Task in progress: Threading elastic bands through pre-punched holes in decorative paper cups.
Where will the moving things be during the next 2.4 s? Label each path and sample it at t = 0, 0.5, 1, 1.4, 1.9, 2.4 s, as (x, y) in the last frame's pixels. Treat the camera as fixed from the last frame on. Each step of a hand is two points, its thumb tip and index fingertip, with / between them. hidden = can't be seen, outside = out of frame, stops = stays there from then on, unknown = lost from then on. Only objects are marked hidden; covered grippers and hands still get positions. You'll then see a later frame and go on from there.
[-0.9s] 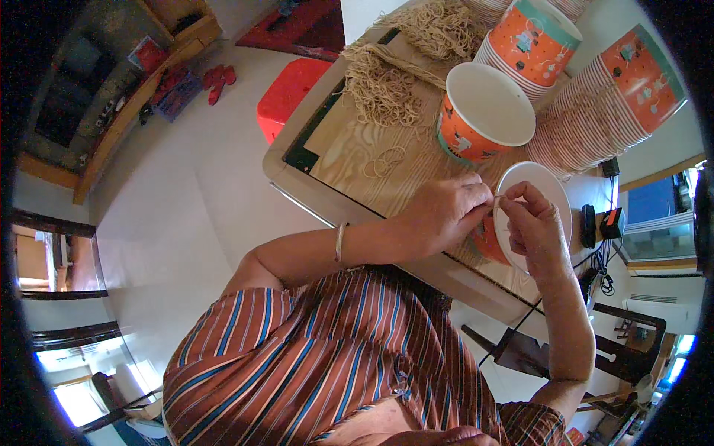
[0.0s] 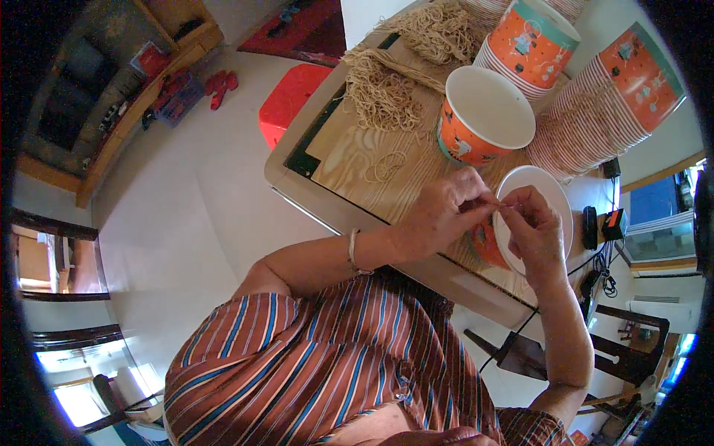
beige elastic band: (499, 205) (502, 213) (504, 211) (502, 210) (503, 210) (501, 220)
right hand: (504, 206)/(507, 210) (506, 217)/(510, 215) (512, 214)/(512, 212) (512, 215)/(511, 209) (513, 217)/(514, 212) (510, 221)/(511, 219)

